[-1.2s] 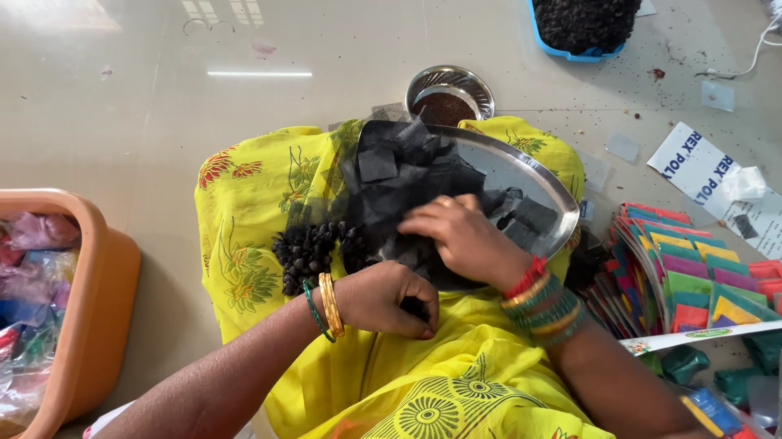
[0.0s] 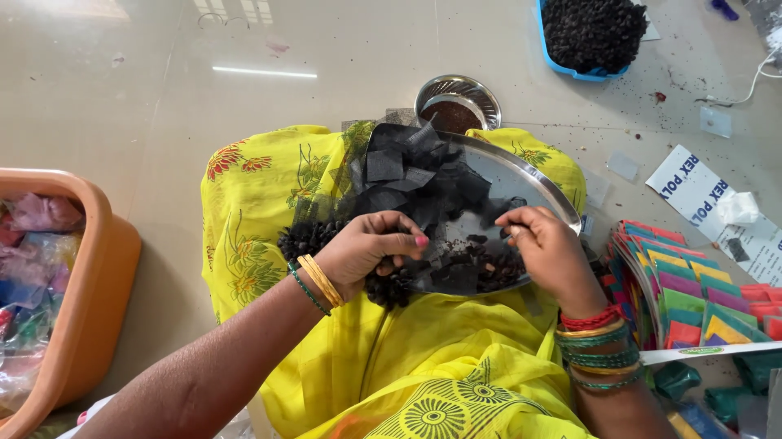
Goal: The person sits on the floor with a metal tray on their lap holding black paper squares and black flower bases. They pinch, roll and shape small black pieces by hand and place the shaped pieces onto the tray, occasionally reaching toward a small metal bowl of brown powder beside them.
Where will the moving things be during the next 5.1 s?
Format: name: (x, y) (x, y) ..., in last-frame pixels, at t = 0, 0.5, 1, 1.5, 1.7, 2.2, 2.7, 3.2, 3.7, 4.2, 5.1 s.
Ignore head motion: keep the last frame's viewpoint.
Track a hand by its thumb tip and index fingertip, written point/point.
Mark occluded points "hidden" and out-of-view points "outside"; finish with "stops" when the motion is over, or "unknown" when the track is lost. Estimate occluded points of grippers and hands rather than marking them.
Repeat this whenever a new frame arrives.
small black flower bud bunch: (398, 237) (413, 241) (412, 246) (404, 229) (420, 241) (403, 238) (417, 241) (409, 242) (421, 253) (411, 248) (384, 221)
left hand: (421, 244)/(417, 242) (427, 246)/(428, 244) (428, 259)/(430, 252) (431, 238)/(427, 232) (435, 243)/(437, 239) (432, 240)/(426, 238) (435, 242)/(436, 238) (432, 252)/(430, 236) (439, 262)/(431, 251) (433, 257)/(426, 246) (399, 212)/(394, 214)
right hand: (512, 229)/(500, 219) (454, 253)/(446, 249) (444, 257)/(445, 236) (474, 253)/(471, 257) (440, 260)/(435, 263) (471, 238)/(468, 241) (439, 262)/(436, 264) (513, 253)/(500, 237) (463, 290)/(470, 210) (457, 314)/(444, 250) (547, 290)/(537, 277)

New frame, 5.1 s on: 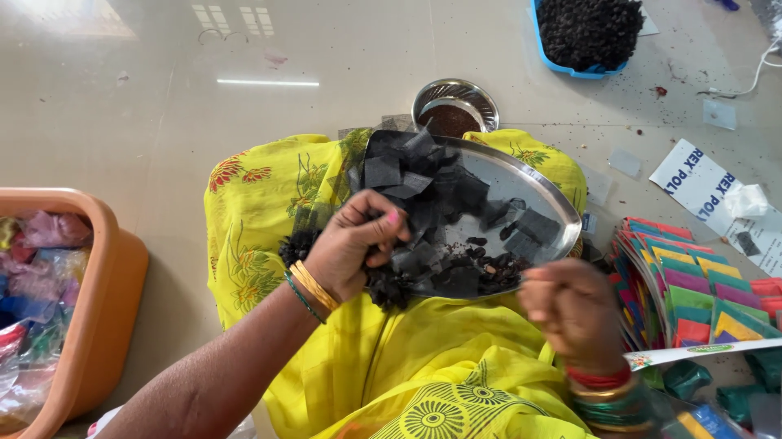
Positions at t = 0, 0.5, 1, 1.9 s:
small black flower bud bunch: (380, 224) (398, 256) (414, 297) (412, 294)
left hand: (395, 215)/(390, 217) (420, 273)/(423, 269) (429, 325)/(434, 319) (426, 322)/(428, 313)
right hand: (547, 287)/(535, 274) (653, 300)/(641, 272) (473, 233)/(445, 234) (501, 233)/(489, 225)

